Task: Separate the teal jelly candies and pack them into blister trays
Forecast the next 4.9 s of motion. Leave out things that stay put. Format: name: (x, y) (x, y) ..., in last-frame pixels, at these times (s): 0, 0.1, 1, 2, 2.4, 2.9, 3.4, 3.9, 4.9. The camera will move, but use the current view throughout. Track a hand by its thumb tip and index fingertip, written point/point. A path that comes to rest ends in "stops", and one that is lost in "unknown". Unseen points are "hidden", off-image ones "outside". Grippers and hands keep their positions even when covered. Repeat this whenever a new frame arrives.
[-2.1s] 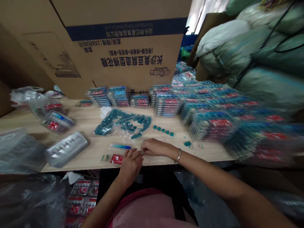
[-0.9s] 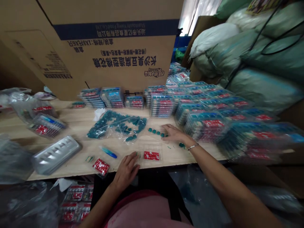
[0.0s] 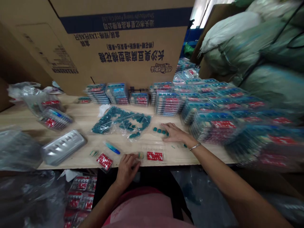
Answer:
clear blister strip with teal squares: (163, 132) (164, 133) (151, 152) (152, 162) (154, 157) (152, 155) (154, 142) (152, 138) (152, 145)
left hand: (138, 161)/(139, 157) (138, 161)/(139, 156) (139, 161)/(135, 149) (141, 157)/(139, 152) (141, 148)/(142, 149) (143, 144)/(140, 147) (144, 133)/(142, 135) (135, 135)/(136, 134) (138, 155)/(143, 150)
right hand: (165, 140)/(160, 125) (166, 142)/(159, 127) (155, 166)/(145, 144) (161, 154)/(159, 144) (163, 149)/(161, 144) (161, 150)/(158, 144) (165, 137)/(162, 133) (168, 139)/(164, 137) (149, 159)/(144, 149)

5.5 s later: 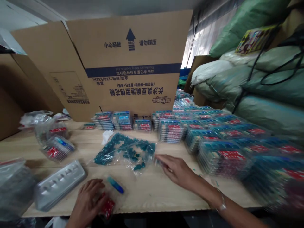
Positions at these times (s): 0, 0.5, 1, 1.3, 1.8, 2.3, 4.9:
clear blister strip with teal squares: (161, 163) (143, 120) stops
clear blister tray with red insert: (162, 165) (143, 121) stops
blister tray with blue pen and red insert: (106, 197) (107, 191) (108, 185) (131, 197) (162, 180) (163, 180) hidden
right hand: (164, 167)/(152, 158) (139, 127)/(138, 121) (123, 173)/(122, 167) (144, 196)/(140, 185) (167, 178)/(163, 173) (168, 185)/(163, 178) unknown

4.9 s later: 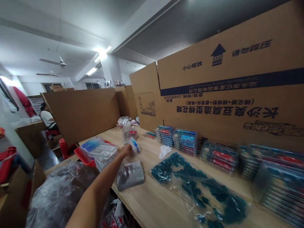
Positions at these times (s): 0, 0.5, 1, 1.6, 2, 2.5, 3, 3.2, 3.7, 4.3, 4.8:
blister tray with blue pen and red insert: (134, 146) (132, 142) outside outside outside outside outside outside outside outside outside
left hand: (134, 151)/(132, 148) (137, 149)/(136, 146) outside outside outside outside outside outside (204, 204)/(207, 198) outside/(212, 220) outside

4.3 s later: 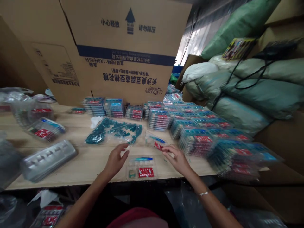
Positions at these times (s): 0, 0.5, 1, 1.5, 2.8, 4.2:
blister tray with blue pen and red insert: (157, 143) (141, 163) (144, 162) (147, 156) (143, 156) (153, 139)
blister tray with blue pen and red insert: (142, 168) (140, 167) (144, 165) (147, 159) (144, 161) (113, 159)
left hand: (127, 151)/(128, 146) (130, 181)/(132, 169) (134, 177)/(137, 163) (141, 169)/(143, 160) (133, 169)/(135, 155) (87, 152)/(90, 152)
right hand: (164, 153)/(161, 152) (150, 162)/(148, 151) (160, 132)/(166, 124) (222, 171)/(229, 166) (155, 165)/(154, 160) (138, 166)/(134, 165)

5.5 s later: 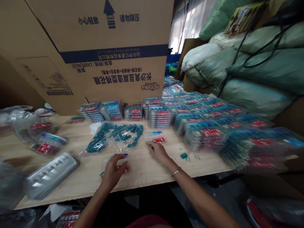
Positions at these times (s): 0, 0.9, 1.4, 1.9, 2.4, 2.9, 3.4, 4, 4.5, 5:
small green and beige packet: (149, 145) (155, 154) (155, 153) (157, 150) (155, 150) (155, 150) (158, 151) (159, 152) (153, 158) (146, 172)
left hand: (126, 162)/(127, 159) (147, 143)/(148, 145) (149, 143)/(151, 147) (146, 144)/(146, 146) (147, 147)/(148, 148) (154, 153)/(154, 156) (148, 146)/(149, 151) (148, 144)/(148, 147) (151, 160)/(149, 158) (143, 162)/(146, 157)
right hand: (150, 148)/(147, 147) (155, 156)/(154, 156) (155, 155)/(155, 155) (156, 152)/(155, 153) (156, 154)/(155, 154) (155, 153)/(155, 151) (158, 155)/(158, 156) (158, 158)/(156, 156) (148, 158)/(149, 159) (150, 149)/(149, 151)

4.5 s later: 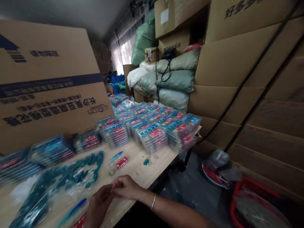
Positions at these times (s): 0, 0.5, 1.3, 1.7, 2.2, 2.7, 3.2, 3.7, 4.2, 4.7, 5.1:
small green and beige packet: (113, 189) (110, 211) (109, 209) (109, 209) (109, 209) (109, 209) (109, 209) (112, 209) (114, 208) (118, 209) (119, 213)
small green and beige packet: (112, 172) (112, 176) (111, 176) (115, 189) (122, 191) (121, 190) (121, 190) (121, 191) (126, 185) (128, 195) (127, 197)
left hand: (115, 192)/(114, 189) (109, 199)/(112, 189) (109, 185)/(111, 177) (115, 193)/(114, 192) (110, 202)/(108, 195) (107, 213)/(111, 204) (105, 213)/(107, 205) (110, 212)/(114, 203) (111, 210)/(116, 205) (114, 212)/(119, 206) (117, 216)/(120, 217)
right hand: (111, 191)/(113, 190) (114, 177)/(114, 180) (113, 180)/(115, 179) (114, 191)/(120, 194) (126, 187)/(124, 189) (127, 186)/(131, 184) (124, 190)/(123, 190) (125, 191)/(123, 192) (127, 185)/(128, 183) (132, 196)/(126, 199) (131, 196)/(127, 200)

